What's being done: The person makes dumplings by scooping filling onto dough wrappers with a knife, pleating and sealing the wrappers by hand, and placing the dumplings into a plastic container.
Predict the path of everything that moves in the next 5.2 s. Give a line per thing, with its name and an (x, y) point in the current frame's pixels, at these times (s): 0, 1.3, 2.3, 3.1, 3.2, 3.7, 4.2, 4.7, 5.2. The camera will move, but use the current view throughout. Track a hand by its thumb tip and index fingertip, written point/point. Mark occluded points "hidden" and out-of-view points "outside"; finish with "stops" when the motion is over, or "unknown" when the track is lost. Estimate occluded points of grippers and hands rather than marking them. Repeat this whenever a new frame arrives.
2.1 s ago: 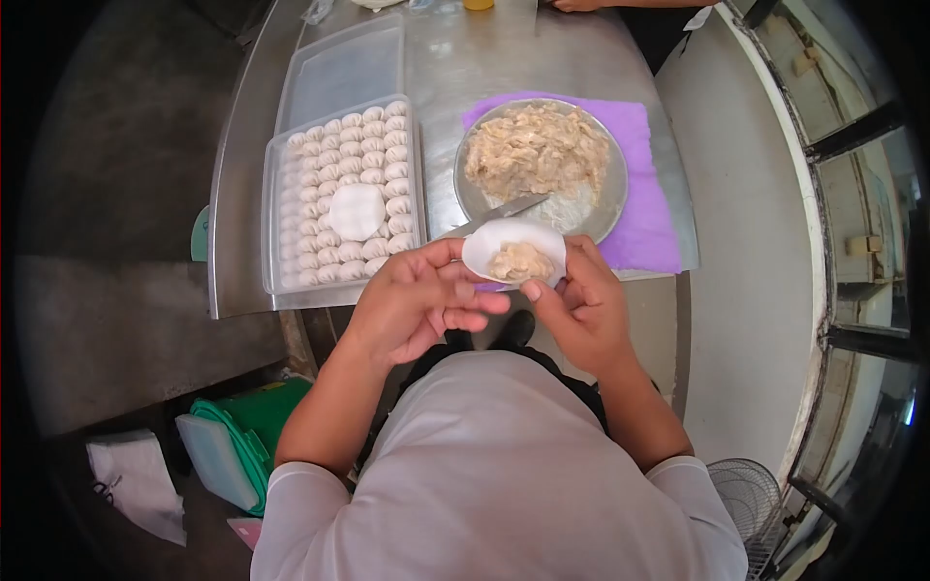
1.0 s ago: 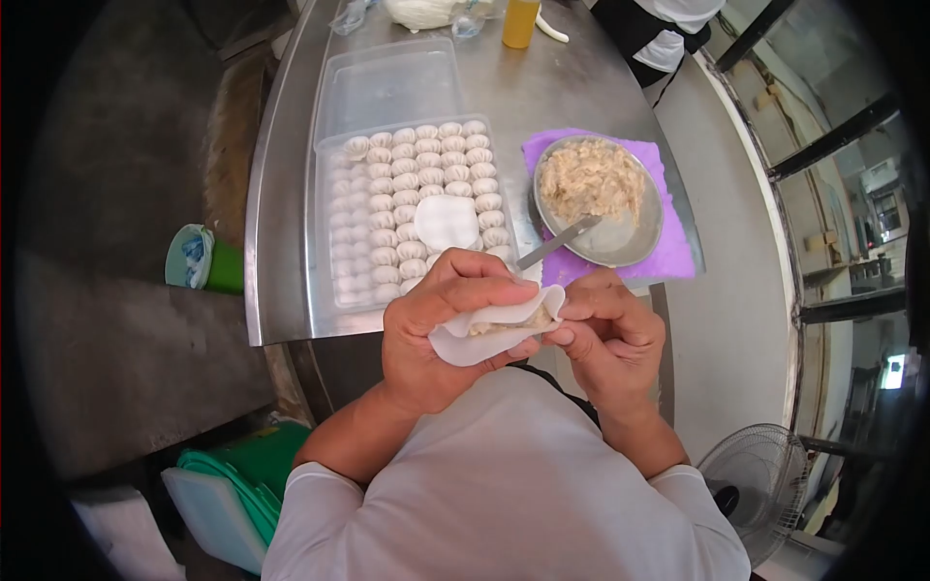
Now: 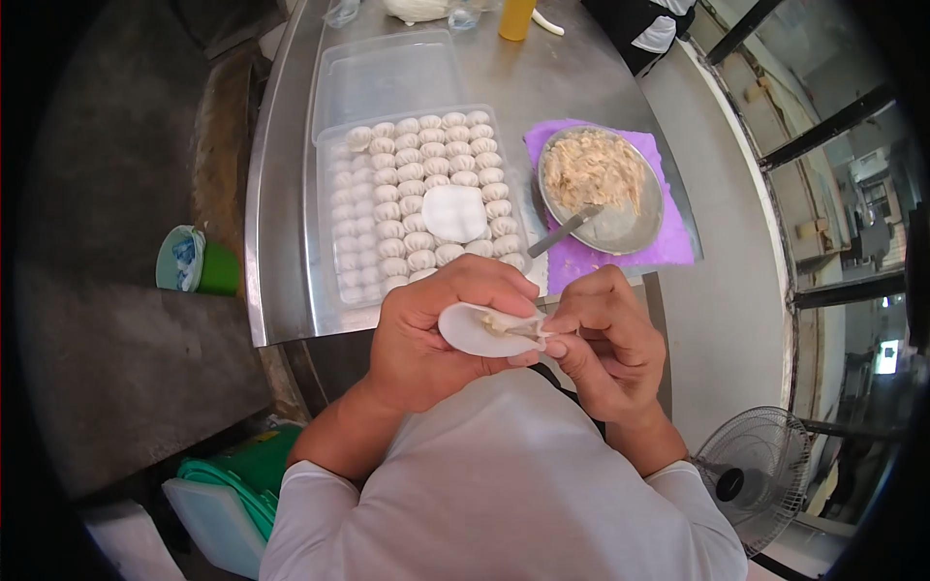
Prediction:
white dumpling (filled dough wrapper): (491, 330) (662, 294) (693, 280) (542, 274) (507, 270) (452, 242) (425, 210) (348, 172) hidden
left hand: (533, 363)/(531, 307) (674, 306)/(675, 274) (700, 280)/(700, 262) (535, 244)/(551, 232) (495, 252)/(531, 244) (455, 254)/(454, 214) (436, 214)/(428, 184) (354, 182)/(342, 156) (326, 148)/(330, 131)
right hand: (541, 345)/(544, 319) (688, 299)/(690, 283) (714, 273)/(714, 260) (566, 268)/(563, 250) (534, 272)/(526, 246) (459, 224)/(467, 246) (441, 180)/(457, 198) (389, 142)/(386, 161) (356, 135)/(353, 130)

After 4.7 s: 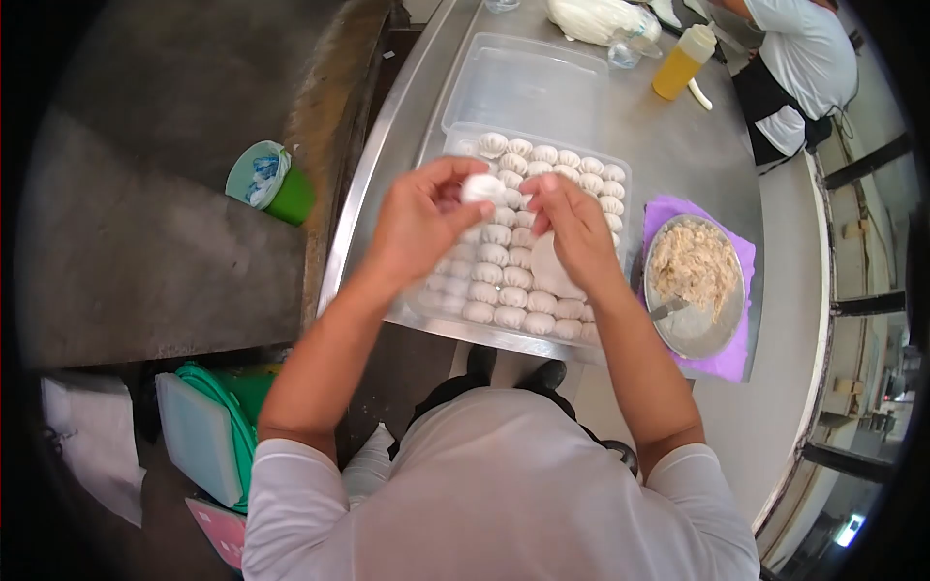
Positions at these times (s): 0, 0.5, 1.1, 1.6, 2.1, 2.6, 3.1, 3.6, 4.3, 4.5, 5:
white dumpling (filled dough wrapper): (482, 190) hidden hidden (468, 139) stops
white dumpling (round dough wrapper): (552, 264) (552, 264) (552, 264) (552, 264) (614, 254) (712, 371) (710, 379) (708, 367) (710, 361) (710, 360) (716, 352)
metal knife: (664, 309) (664, 309) (664, 309) (664, 309) (664, 309) (681, 315) (689, 309) (696, 304) (702, 318) (698, 327) (703, 341)
left hand: (489, 209)/(485, 174) (458, 143)/(468, 126) (457, 133)/(471, 119) (535, 243)/(543, 207) (622, 276)/(620, 258) (654, 344)/(670, 321) (690, 322)/(699, 309) (683, 324)/(699, 309) (689, 335)/(702, 324) (689, 334)/(696, 325) (688, 360)/(694, 346)
right hand: (539, 182)/(526, 197) (493, 142)/(491, 134) (526, 144)/(529, 135) (560, 244)/(550, 230) (658, 264)/(641, 267) (751, 376)/(732, 358) (746, 383)/(731, 369) (745, 368)/(729, 357) (746, 363)/(730, 349) (746, 360)/(730, 347) (751, 352)/(738, 338)

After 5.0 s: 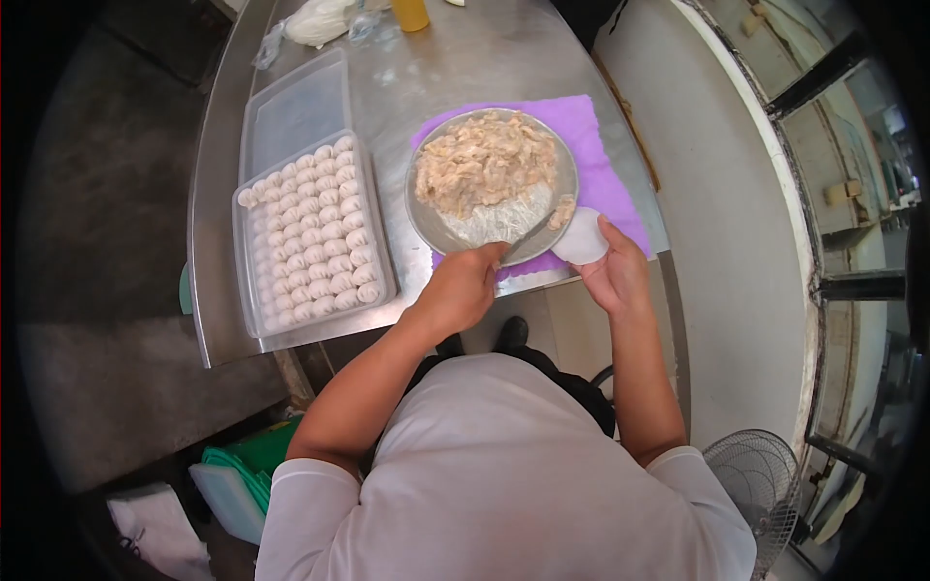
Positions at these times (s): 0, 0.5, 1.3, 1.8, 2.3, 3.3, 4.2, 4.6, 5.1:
white dumpling (round dough wrapper): (580, 237) (588, 234) (576, 255) (585, 252) (589, 250) (563, 273) (573, 271) (595, 266) (591, 272)
metal knife: (523, 237) (552, 244) (548, 260) (531, 251) (534, 269) (479, 292) (412, 326) (478, 224) (488, 205)
left hand: (489, 270)/(500, 250) (502, 259)/(526, 239) (489, 279)/(525, 258) (459, 283)/(496, 259) (473, 305)/(503, 284) (444, 341)/(462, 316) (392, 360)/(402, 347) (439, 260)/(455, 237) (454, 235)/(469, 218)
right hand: (604, 216)/(578, 209) (611, 210)/(584, 207) (615, 223)/(573, 226) (626, 224)/(587, 225) (632, 229)/(593, 223) (600, 253)/(560, 249) (603, 255)/(567, 252) (625, 253)/(594, 246) (623, 257)/(593, 251)

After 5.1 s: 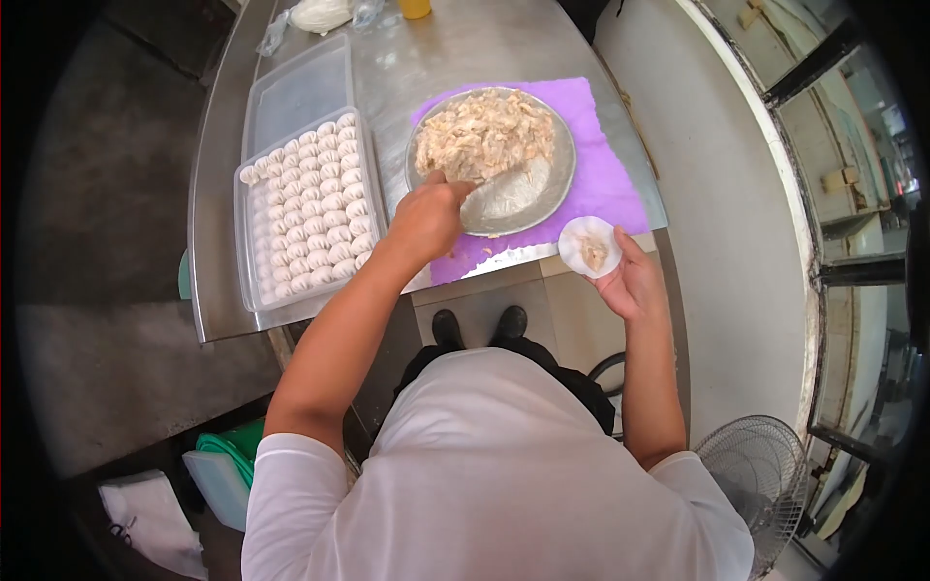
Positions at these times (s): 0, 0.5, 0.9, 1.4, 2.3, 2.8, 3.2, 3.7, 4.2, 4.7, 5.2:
white dumpling (round dough wrapper): (590, 247) (581, 235) (575, 231) (573, 238) (437, 223) (270, 324) (228, 358) (223, 374) (246, 385) (260, 392) (265, 399)
metal knife: (487, 179) (495, 221) (512, 234) (535, 253) (458, 230) (421, 221) stops
left hand: (453, 203)/(468, 187) (464, 244)/(476, 236) (477, 264)/(492, 252) (480, 271)/(518, 247) (406, 223)/(423, 216) (283, 366)/(272, 299) (249, 379)/(227, 334) (239, 389)/(222, 350) (279, 407)/(254, 365) (283, 420)/(268, 377) (279, 414)/(254, 381)
right hand: (622, 227)/(591, 221) (611, 216)/(581, 211) (606, 208)/(573, 206) (606, 210)/(569, 212) (452, 263)/(446, 214) (308, 352)/(297, 279) (252, 374)/(242, 316) (246, 381)/(240, 364) (267, 389)/(257, 374) (281, 401)/(264, 386) (289, 404)/(276, 394)

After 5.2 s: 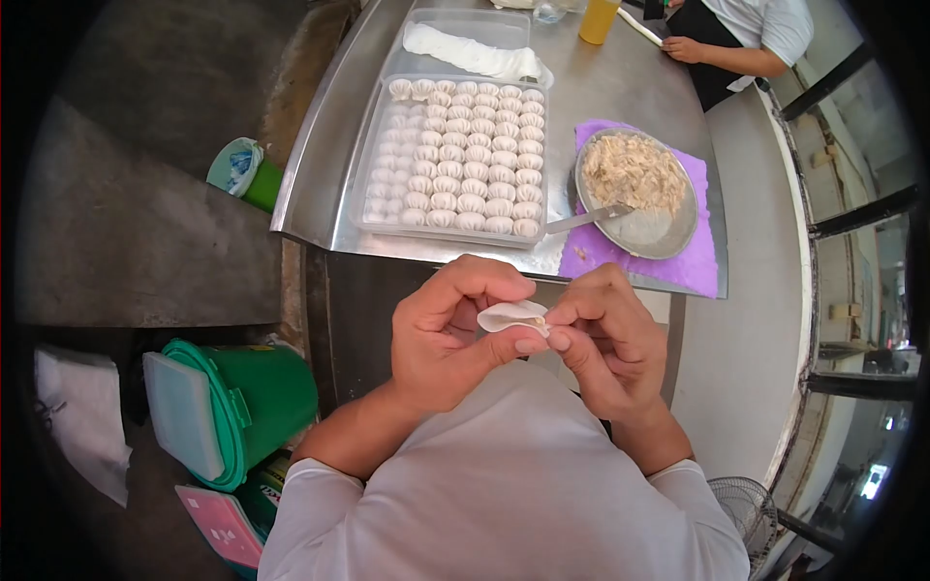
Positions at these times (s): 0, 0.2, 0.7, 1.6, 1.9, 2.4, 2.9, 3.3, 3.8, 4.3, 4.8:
white dumpling (round dough wrapper): (514, 320) (517, 326) (496, 326) (520, 323) (536, 319) (543, 271) (502, 203) (386, 92) (417, 98) stops
left hand: (532, 343)/(526, 292) (528, 354)/(528, 310) (499, 338)/(488, 301) (515, 316)/(509, 296) (529, 324)/(541, 285) (536, 270)/(544, 242) (505, 221)/(507, 181) (387, 103)/(386, 82) (410, 99)/(416, 86) (417, 104)/(426, 91) (393, 84)/(391, 75)
right hand: (548, 334)/(551, 316) (541, 333)/(545, 318) (516, 336)/(519, 318) (530, 327)/(534, 306) (545, 323)/(546, 299) (581, 264)/(574, 260) (520, 190)/(522, 210) (456, 117)/(463, 124) (442, 94)/(439, 89) (448, 82)/(447, 76) (518, 52)/(533, 59)

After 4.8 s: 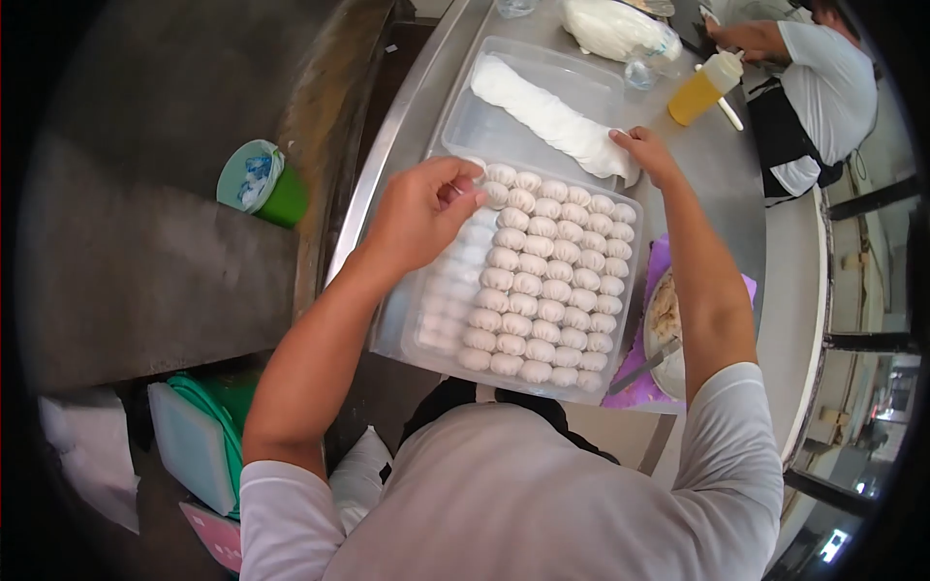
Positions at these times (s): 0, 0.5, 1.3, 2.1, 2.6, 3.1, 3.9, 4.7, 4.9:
stack of white dough wrappers: (520, 100) (527, 83) (564, 220) (520, 373) (521, 374) (531, 365) (477, 395) (489, 373) (566, 308)
row of overlapping white dough wrappers: (596, 147) (592, 84) hidden (568, 304) (568, 304) (568, 304) (568, 304) (568, 304) hidden
single round white dough wrapper: hidden hidden hidden hidden hidden hidden hidden (647, 359) (695, 394)
left hand: (479, 201)/(476, 181) (524, 108)/(525, 146) (647, 268)/(649, 235) (525, 442)/(534, 393) (512, 438)/(530, 383) (504, 435)/(525, 375) (454, 452)/(480, 402) (475, 429)/(505, 362) (570, 366)/(593, 294)
right hand: (611, 135)/(622, 140) (577, 51)/(578, 55) (682, 148)/(620, 137) (546, 383)/(553, 375) (550, 352)/(550, 351) (563, 339)/(569, 316) (476, 400)/(489, 388) (698, 354)/(681, 335) (730, 394)/(718, 365)

